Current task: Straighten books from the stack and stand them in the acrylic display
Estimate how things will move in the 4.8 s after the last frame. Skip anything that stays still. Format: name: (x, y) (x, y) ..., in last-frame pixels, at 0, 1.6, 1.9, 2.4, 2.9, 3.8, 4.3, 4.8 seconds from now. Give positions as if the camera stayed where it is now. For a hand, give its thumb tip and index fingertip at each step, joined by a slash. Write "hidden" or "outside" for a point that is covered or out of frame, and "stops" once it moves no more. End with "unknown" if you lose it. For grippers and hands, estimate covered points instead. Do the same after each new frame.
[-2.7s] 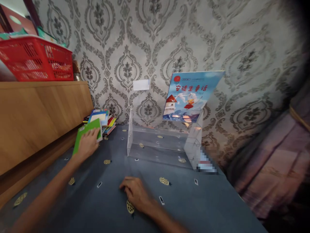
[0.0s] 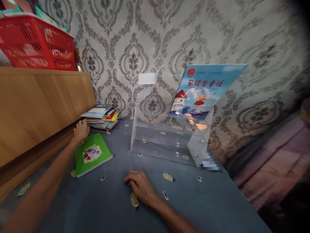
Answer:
green book with colorful cover picture: (92, 154) hidden hidden hidden (114, 183) (146, 207) (161, 215) (169, 214)
right hand: (131, 183)/(122, 184) (152, 181)/(143, 180) (169, 183)/(159, 181) (173, 185)/(164, 183) (173, 185)/(163, 182) (170, 182)/(164, 177) (173, 179)/(167, 173) (184, 174)/(177, 168)

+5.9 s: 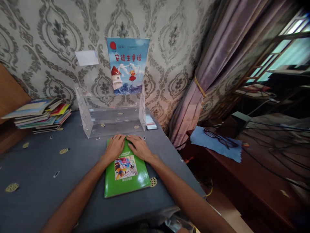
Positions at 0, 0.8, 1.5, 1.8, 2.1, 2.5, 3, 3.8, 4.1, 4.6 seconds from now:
green book with colorful cover picture: (125, 166) (117, 167) (116, 167) (117, 167) (116, 170) (115, 169) (112, 166) stops
left hand: (123, 140)/(126, 138) (129, 143)/(131, 143) (132, 145)/(135, 141) (133, 145)/(136, 141) (135, 147)/(138, 143) (135, 151)/(137, 147) (142, 167)/(139, 156) (140, 157)/(137, 155) (140, 156)/(137, 158) (138, 154)/(135, 159)
right hand: (129, 144)/(125, 139) (142, 138)/(141, 142) (141, 138)/(143, 144) (142, 136)/(143, 145) (140, 141)/(141, 143) (137, 146)/(140, 151) (138, 148)/(137, 148) (138, 138)/(137, 145) (138, 138)/(137, 146) (140, 139)/(139, 147)

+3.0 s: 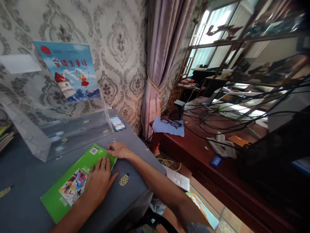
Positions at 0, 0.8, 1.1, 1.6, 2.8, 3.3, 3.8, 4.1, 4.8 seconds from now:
green book with colorful cover picture: (79, 183) (78, 181) (77, 181) (77, 181) (86, 170) (85, 169) (84, 170) (83, 170) (85, 172)
left hand: (113, 170)/(109, 160) (108, 161)/(106, 160) (107, 160)/(105, 163) (104, 159)/(103, 164) (96, 203)/(102, 175) (97, 196)/(102, 180) (94, 190)/(100, 178) (93, 191)/(101, 179) (80, 192)/(80, 177)
right hand: (107, 153)/(107, 152) (104, 142)/(105, 150) (104, 143)/(106, 150) (106, 143)/(108, 151) (99, 139)/(98, 139) (104, 147)/(102, 141) (106, 175)/(100, 174) (108, 181)/(100, 178) (110, 189)/(103, 185)

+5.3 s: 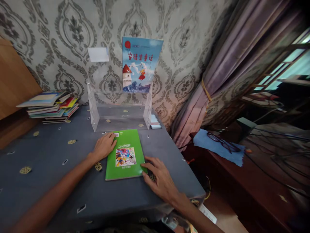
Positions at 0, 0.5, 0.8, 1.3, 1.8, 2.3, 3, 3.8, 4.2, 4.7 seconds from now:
left hand: (115, 141)/(116, 138) (111, 140)/(117, 136) (113, 139)/(116, 135) (114, 138)/(117, 135) (118, 139)/(121, 135) (133, 136)/(136, 133) (132, 136)/(136, 133) (132, 136)/(135, 134) (132, 136)/(135, 133) (118, 136)/(122, 133)
right hand: (144, 172)/(140, 165) (112, 139)/(110, 134) (116, 139)/(116, 133) (133, 137)/(131, 132) (135, 136)/(132, 132) (138, 136)/(134, 127) (139, 138)/(132, 132) (145, 171)/(136, 165) (149, 183)/(138, 174) (149, 182)/(139, 174)

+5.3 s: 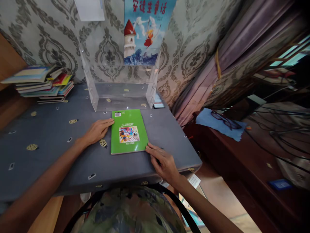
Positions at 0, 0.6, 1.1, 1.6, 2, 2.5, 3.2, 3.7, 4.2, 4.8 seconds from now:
left hand: (108, 127)/(116, 122) (103, 154)/(116, 149) (104, 158)/(118, 152) (126, 160)/(136, 154) (145, 158)/(149, 150) (148, 160)/(152, 150) (149, 159)/(150, 151) (149, 158)/(150, 151) (147, 157)/(151, 151) (146, 157)/(150, 151)
right hand: (153, 156)/(143, 149) (152, 156)/(142, 150) (151, 157)/(142, 152) (154, 157)/(144, 152) (155, 155)/(148, 145) (155, 151)/(148, 139) (150, 149)/(143, 141) (149, 148)/(142, 141) (148, 153)/(143, 141) (151, 159)/(144, 146)

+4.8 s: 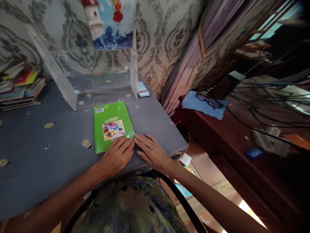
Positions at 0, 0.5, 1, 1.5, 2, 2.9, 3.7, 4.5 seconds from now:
green book with colorful cover picture: (113, 127) (113, 128) (113, 127) (113, 127) (114, 128) (115, 129) (115, 129) (116, 137)
left hand: (133, 151)/(137, 144) (134, 149)/(136, 141) (136, 149)/(135, 139) (137, 146)/(136, 135) (124, 116)/(127, 112) (118, 107)/(122, 103) (104, 117)/(106, 110) (103, 124)/(106, 116)
right hand: (138, 151)/(130, 140) (136, 145)/(129, 135) (132, 135)/(127, 127) (130, 124)/(124, 121) (130, 121)/(125, 115) (125, 108)/(120, 103) (126, 116)/(121, 110) (129, 128)/(124, 120)

